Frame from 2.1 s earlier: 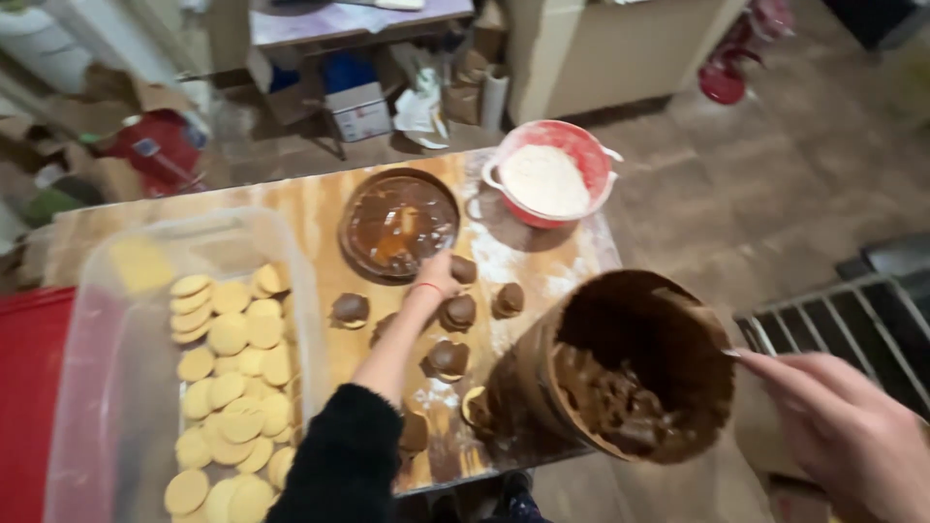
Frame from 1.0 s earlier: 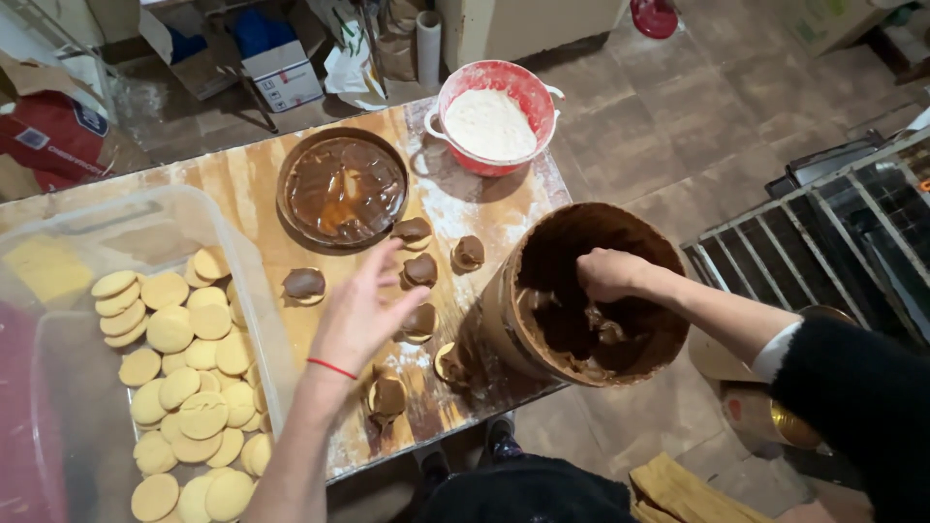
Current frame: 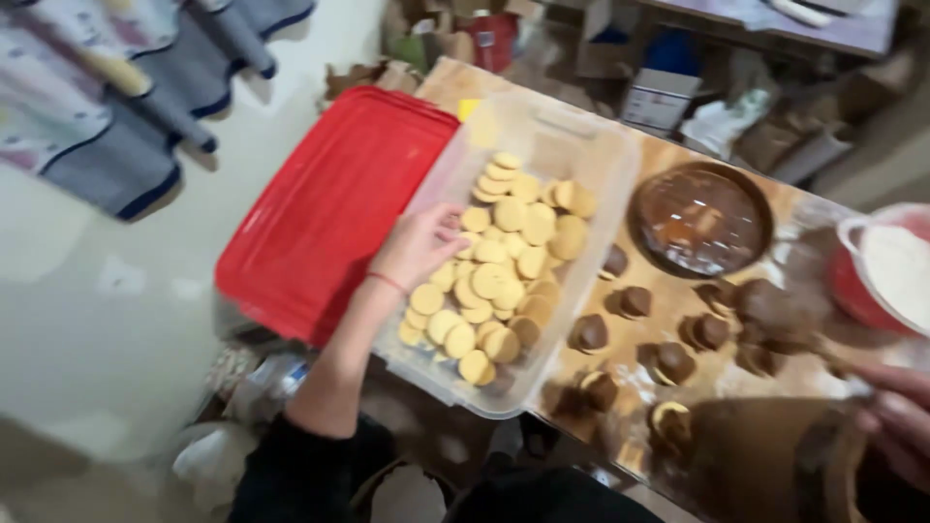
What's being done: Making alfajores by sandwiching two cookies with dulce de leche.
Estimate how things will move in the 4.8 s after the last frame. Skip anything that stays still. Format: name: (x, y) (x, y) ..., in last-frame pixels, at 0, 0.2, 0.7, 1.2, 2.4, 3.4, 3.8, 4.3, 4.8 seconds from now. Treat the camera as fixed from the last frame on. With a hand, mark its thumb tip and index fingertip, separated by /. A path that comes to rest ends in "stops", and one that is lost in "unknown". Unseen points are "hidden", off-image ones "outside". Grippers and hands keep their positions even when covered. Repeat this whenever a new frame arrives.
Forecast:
metal spoon: (730, 342) (653, 280) (622, 278) (630, 282) (665, 291) (881, 474) (808, 474) (864, 471) outside
round alfajor base cookie: hidden hidden hidden (512, 278) (627, 274) (713, 317) (721, 343) (807, 386) (886, 448)
left hand: (466, 241)/(458, 211) (454, 261)/(452, 243) (463, 287)/(460, 269) (504, 283)/(507, 270) (624, 311)/(636, 239) (700, 365)/(698, 266) (715, 392)/(707, 290) (796, 430)/(802, 336) (864, 479)/(885, 405)

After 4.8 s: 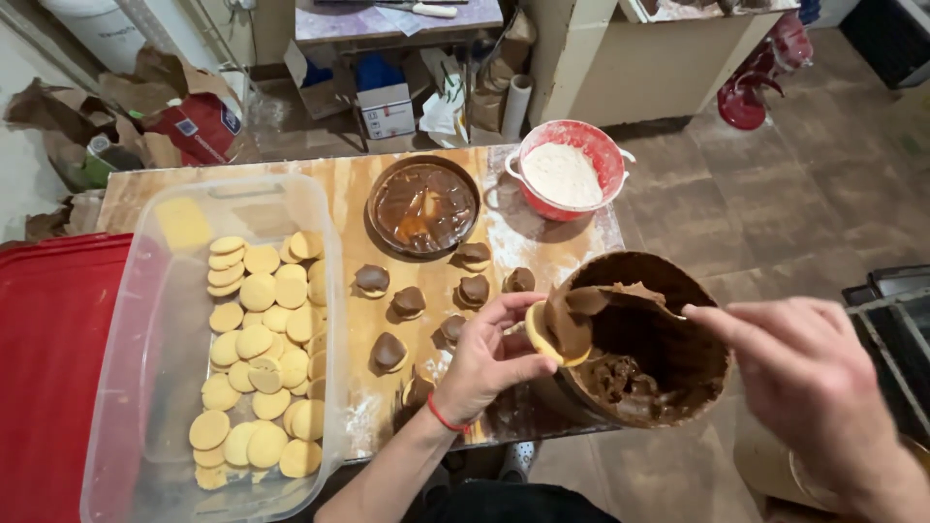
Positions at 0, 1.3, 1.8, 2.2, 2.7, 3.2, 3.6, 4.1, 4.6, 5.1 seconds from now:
metal spoon: (625, 296) (603, 333) hidden hidden hidden hidden hidden hidden hidden hidden
round cardboard tub lid: (423, 205) (423, 205) (423, 205) (435, 194) (442, 127) (682, 303) (639, 331) (633, 332) (636, 342) (627, 337)
round alfajor base cookie: (557, 331) (400, 313) (276, 368) (220, 426) (233, 373) (312, 321) (314, 342) (324, 354) (313, 356) (282, 344)
left hand: (551, 364)/(546, 298) (405, 360)/(379, 294) (288, 412)/(242, 349) (217, 448)/(191, 409) (255, 415)/(203, 348) (311, 368)/(294, 287) (318, 391)/(301, 305) (327, 402)/(309, 318) (318, 405)/(299, 319) (281, 391)/(265, 311)
right hand: (728, 352)/(697, 321) (650, 351)/(627, 338) (512, 206)/(508, 204) (483, 189)/(499, 198) (501, 118)/(516, 94) (656, 414)/(661, 380) (621, 430)/(622, 402) (597, 432)/(601, 405) (604, 388)/(591, 300) (620, 391)/(564, 282)

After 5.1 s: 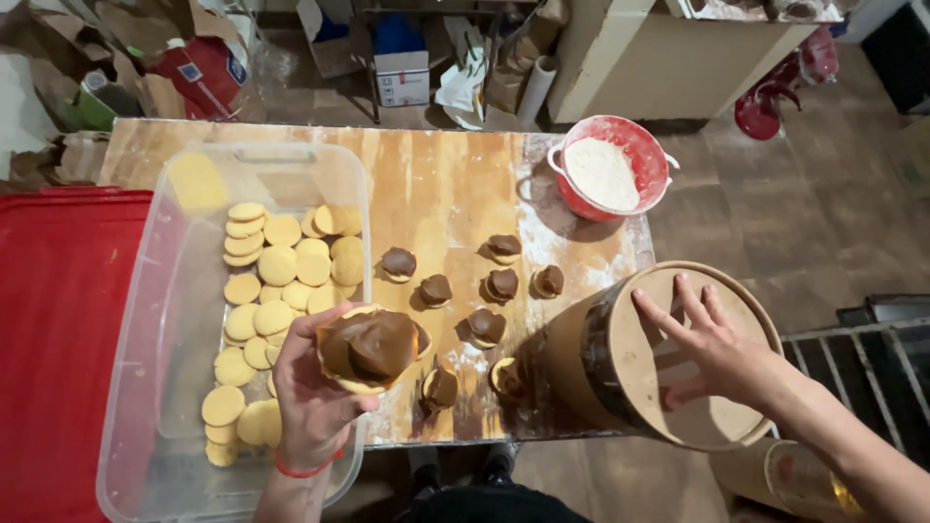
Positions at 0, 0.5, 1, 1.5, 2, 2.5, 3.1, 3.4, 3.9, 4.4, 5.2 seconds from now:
round cardboard tub lid: (692, 354) (620, 343) (620, 343) (620, 343) (620, 343) (620, 343) (620, 343) (620, 343) (620, 343) (620, 343) (670, 347)
round alfajor base cookie: (368, 349) (291, 349) (163, 443) (39, 521) (136, 435) (166, 391) (190, 376) (199, 374) (243, 386) (248, 357) (316, 337)
plain round cookie: hidden hidden hidden (303, 360) (211, 338) (203, 375) (230, 379) (226, 393) (252, 428) (246, 391) (309, 370)
left hand: (373, 402)/(345, 309) (298, 402)/(271, 305) (175, 499)/(125, 407) outside (96, 484)/(148, 383) (128, 425)/(190, 351) (127, 432)/(191, 344) (230, 452)/(209, 340) (246, 474)/(230, 368) (260, 423)/(261, 341) (315, 394)/(318, 317)
right hand: (675, 406)/(629, 292) (678, 427)/(651, 321) (412, 354)/(389, 316) (318, 377)/(311, 361) (239, 346)/(241, 324) (251, 416)/(200, 379) (252, 410)/(235, 382) (253, 416)/(232, 403) (285, 459)/(287, 359) (713, 332)/(750, 317) (741, 380)/(724, 378)

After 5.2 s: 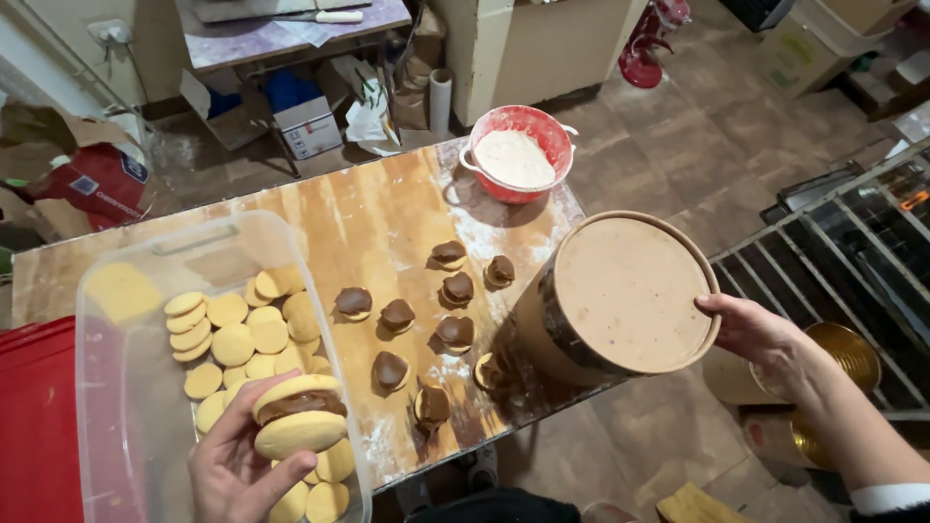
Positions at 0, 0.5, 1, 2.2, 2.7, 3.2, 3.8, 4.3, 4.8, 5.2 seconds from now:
round cardboard tub lid: (634, 292) (640, 286) (595, 116) (518, 141) stops
round alfajor base cookie: (298, 398) (295, 400) (268, 416) (445, 362) (499, 348) (566, 381) (587, 368) (593, 347) (610, 378) (582, 336)
plain round cookie: (301, 433) (299, 434) (274, 449) (418, 384) (472, 352) (539, 385) (560, 374) (564, 352) (575, 376) (550, 341)
left hand: (314, 455)/(293, 378) (311, 454)/(289, 378) (289, 467)/(261, 398) (409, 396)/(440, 330) (459, 345)/(497, 324) (523, 376)/(559, 339) (524, 348)/(563, 326) (539, 341)/(580, 328) (557, 365)/(592, 340) (527, 331)/(566, 317)
right hand: (703, 299)/(689, 303) (718, 281)/(708, 289) (632, 119)/(643, 91) (477, 350)/(386, 317) (569, 404)/(496, 317) (619, 376)/(553, 326) (667, 440)/(585, 346) (681, 423)/(591, 332) (693, 412)/(588, 328) (642, 446)/(585, 353)

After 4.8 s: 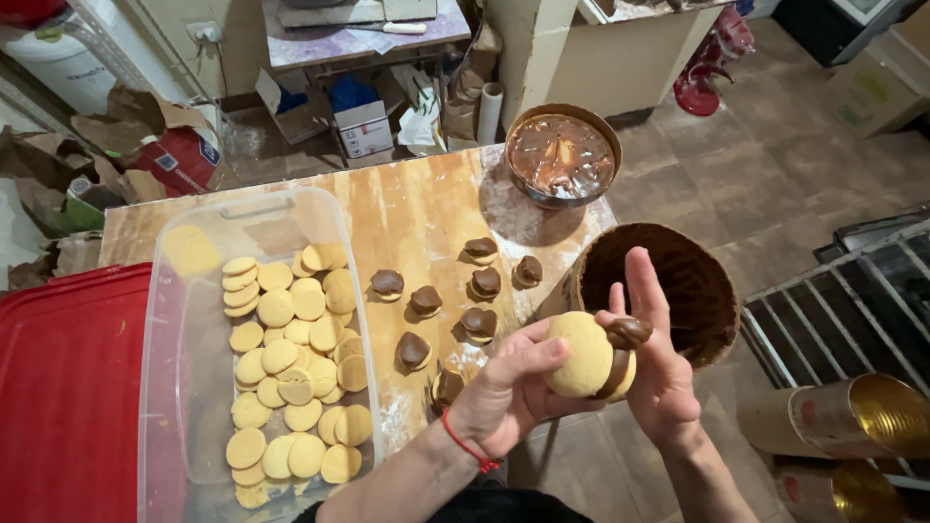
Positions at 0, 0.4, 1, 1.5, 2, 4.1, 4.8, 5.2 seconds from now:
round alfajor base cookie: (610, 360) (590, 321) (597, 317) (499, 291) (467, 277) (413, 261) stops
plain round cookie: (577, 354) (558, 323) (570, 314) (476, 290) (446, 273) (409, 255) stops
plain round cookie: hidden hidden hidden hidden hidden (276, 304) (435, 383) (427, 402)
left hand: (562, 344)/(602, 331) (538, 313)/(580, 308) (554, 301)/(592, 304) (462, 281)/(485, 275) (437, 264)/(457, 261) (297, 314)/(278, 316) (441, 394)/(434, 378) (442, 427)/(434, 417)
right hand: (689, 402)/(599, 318) (637, 431)/(592, 340) (635, 436)/(590, 356) (705, 409)/(711, 332) (719, 432)/(717, 355) (560, 354)/(553, 326) (444, 410)/(421, 352) (441, 423)/(416, 371)

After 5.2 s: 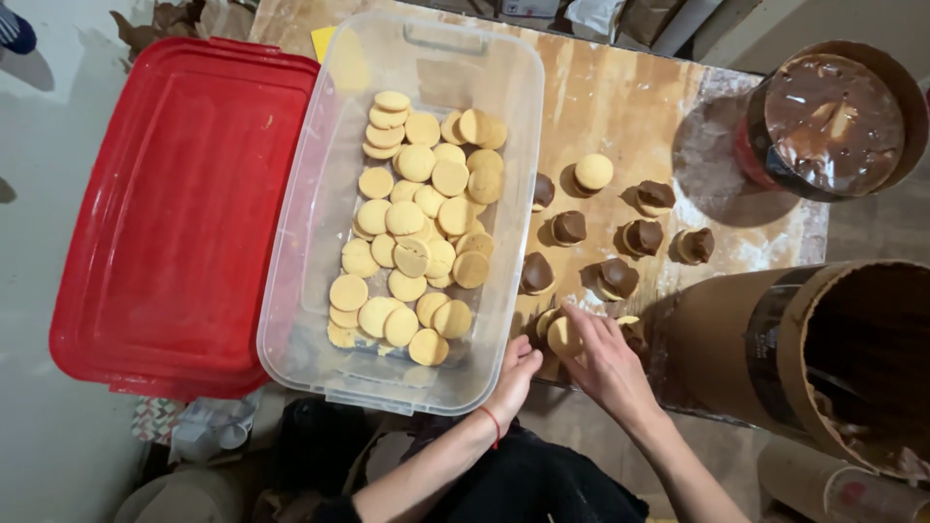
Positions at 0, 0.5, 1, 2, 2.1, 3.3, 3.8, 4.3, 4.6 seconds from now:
plain round cookie: (564, 337) (571, 331) (682, 328) (680, 362) (679, 363) (671, 360) (667, 329) (698, 369) (694, 345)
cookie topped with dulce de leche: (548, 328) (553, 330) (647, 315) (672, 327) (672, 329) (701, 378) (700, 334) (733, 380) (725, 354)
left hand: (541, 354)/(529, 336) (529, 322)/(542, 322) (618, 310)/(639, 304) (670, 377)/(675, 313) (673, 382)/(675, 315) (660, 345)/(690, 335) (646, 316)/(685, 324) (694, 366)/(730, 352) (682, 333)/(719, 330)
right hand: (565, 362)/(568, 302) (570, 351)/(583, 302) (677, 355)/(701, 300) (702, 387)/(818, 284) (698, 386)/(813, 284) (740, 388)/(704, 327) (696, 465)/(706, 359) (862, 453)/(718, 320) (828, 437)/(736, 324)

